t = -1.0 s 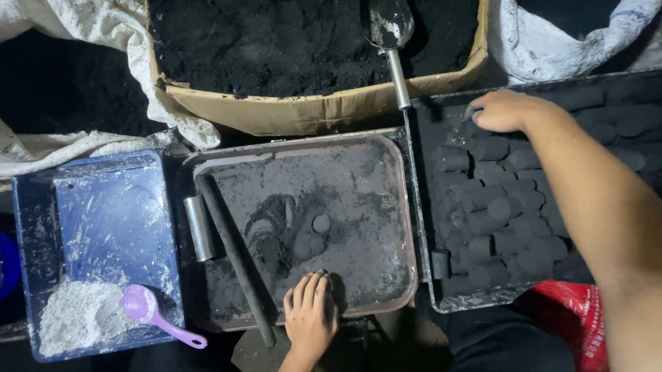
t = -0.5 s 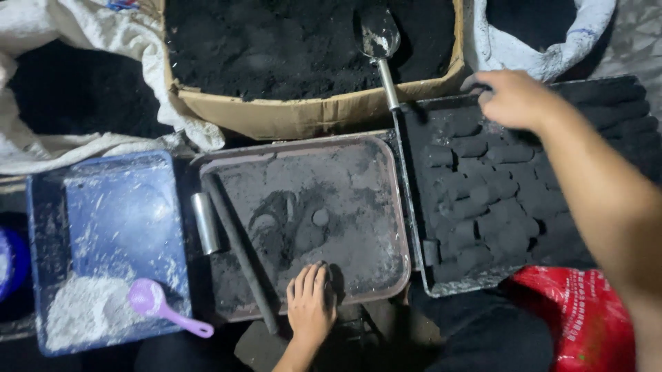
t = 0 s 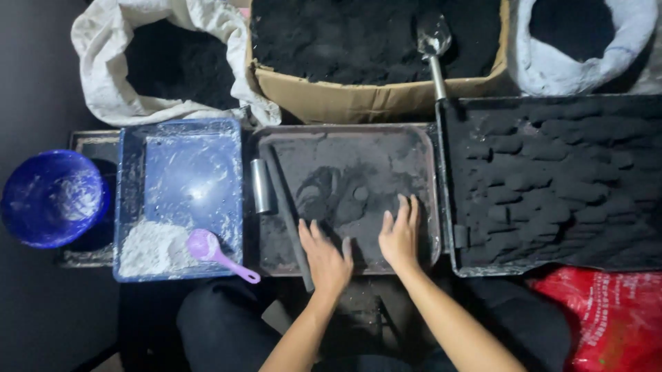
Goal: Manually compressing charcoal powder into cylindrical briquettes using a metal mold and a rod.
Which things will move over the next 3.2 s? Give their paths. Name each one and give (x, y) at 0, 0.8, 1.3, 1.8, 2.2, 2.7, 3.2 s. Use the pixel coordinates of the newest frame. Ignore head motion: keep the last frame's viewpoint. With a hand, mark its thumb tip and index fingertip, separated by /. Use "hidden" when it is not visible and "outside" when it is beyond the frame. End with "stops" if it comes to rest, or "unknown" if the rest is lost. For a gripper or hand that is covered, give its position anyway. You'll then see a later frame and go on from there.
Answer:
small pile of charcoal powder: (336, 202) (356, 198) (350, 197) (342, 197) (338, 195) (340, 201) (342, 195)
left hand: (347, 240)/(313, 222) (347, 172)/(333, 152) (357, 239)/(317, 202) (354, 235)/(325, 201) (288, 223)/(278, 165) (274, 218)/(271, 159) (273, 215)/(270, 155)
right hand: (389, 215)/(401, 196) (386, 152)/(392, 136) (373, 201)/(374, 178) (366, 194)/(369, 170) (335, 246)/(345, 200) (323, 231)/(328, 193) (320, 209)/(324, 179)

